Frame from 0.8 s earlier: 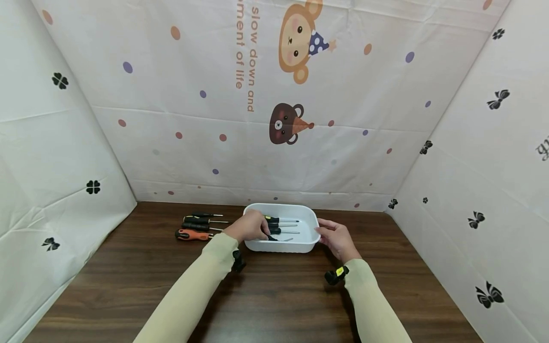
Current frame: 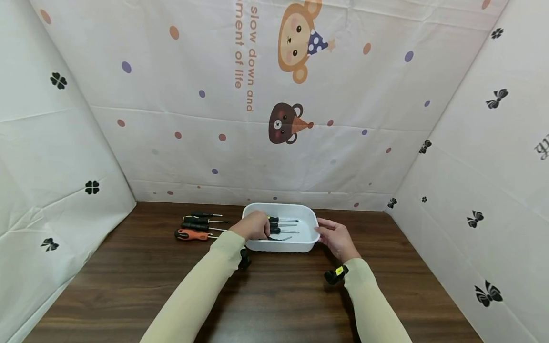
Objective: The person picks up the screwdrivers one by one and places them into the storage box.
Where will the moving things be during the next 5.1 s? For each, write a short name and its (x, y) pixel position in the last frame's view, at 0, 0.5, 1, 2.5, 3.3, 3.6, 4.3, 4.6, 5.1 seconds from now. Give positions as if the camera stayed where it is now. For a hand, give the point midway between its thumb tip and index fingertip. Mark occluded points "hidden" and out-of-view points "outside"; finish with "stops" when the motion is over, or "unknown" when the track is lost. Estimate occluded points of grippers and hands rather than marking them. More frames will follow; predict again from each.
left hand: (268, 241) (268, 240) (269, 239) (251, 230) (223, 238) (210, 238) (191, 236) stops

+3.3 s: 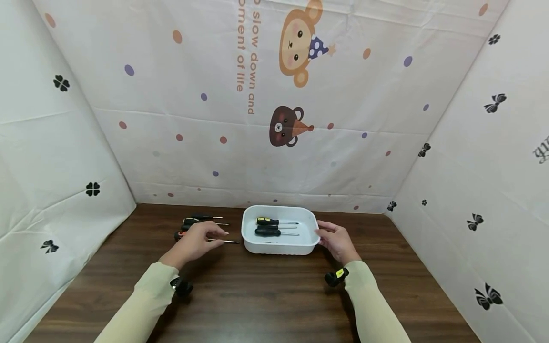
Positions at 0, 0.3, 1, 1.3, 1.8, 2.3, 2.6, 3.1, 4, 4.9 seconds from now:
orange-handled screwdriver: (209, 239) (209, 239) (204, 237) (204, 238) (205, 238) (205, 237) (205, 238) (203, 239) (199, 230) (218, 221)
left hand: (224, 241) (210, 240) (192, 238) (190, 237) (188, 240) (189, 240) (188, 242) (187, 243) (182, 231) (202, 223)

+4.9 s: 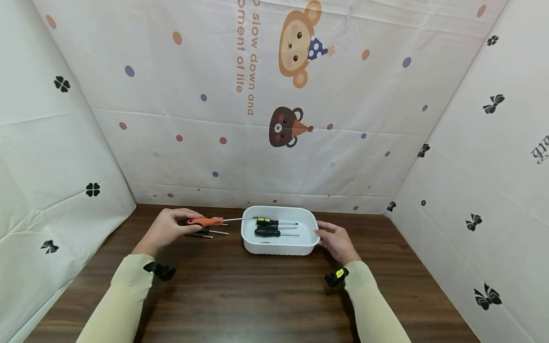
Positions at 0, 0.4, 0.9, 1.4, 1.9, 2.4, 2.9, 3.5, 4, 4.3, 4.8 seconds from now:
orange-handled screwdriver: (218, 221) (230, 220) (244, 221) (257, 224) (266, 227) (275, 231) (278, 233) (278, 237) stops
left hand: (201, 224) (214, 223) (228, 223) (243, 226) (253, 228) (264, 232) (270, 234) (269, 240) stops

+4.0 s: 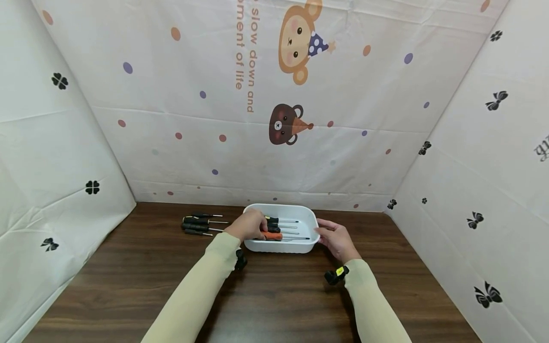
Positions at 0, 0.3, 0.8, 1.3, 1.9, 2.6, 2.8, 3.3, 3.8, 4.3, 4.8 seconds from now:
left hand: (266, 241) (266, 240) (266, 240) (265, 234) (256, 224) (235, 228) (229, 228) (210, 227) (199, 229) (192, 232) (191, 234)

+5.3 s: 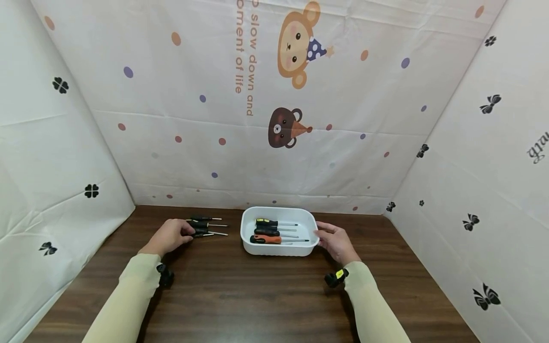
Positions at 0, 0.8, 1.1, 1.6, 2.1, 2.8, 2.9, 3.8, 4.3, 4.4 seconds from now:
small black-and-green screwdriver: (199, 235) (199, 238) (198, 237) (203, 231) (210, 225) (223, 221) (224, 221) (244, 215) (254, 217) (257, 217)
left hand: (191, 239) (192, 242) (191, 242) (197, 236) (204, 229) (216, 223) (218, 222) (237, 217) (249, 218) (252, 219)

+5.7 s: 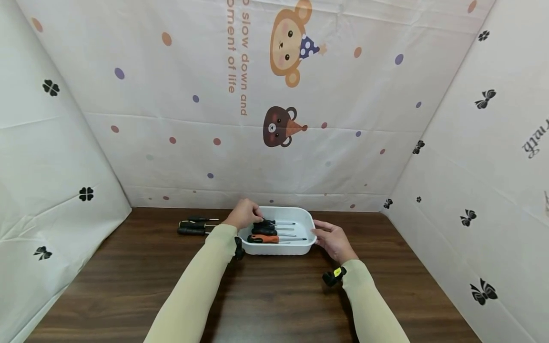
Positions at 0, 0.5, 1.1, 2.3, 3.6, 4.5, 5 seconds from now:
left hand: (263, 222) (264, 224) (261, 227) (258, 223) (217, 226) (192, 233) (188, 233)

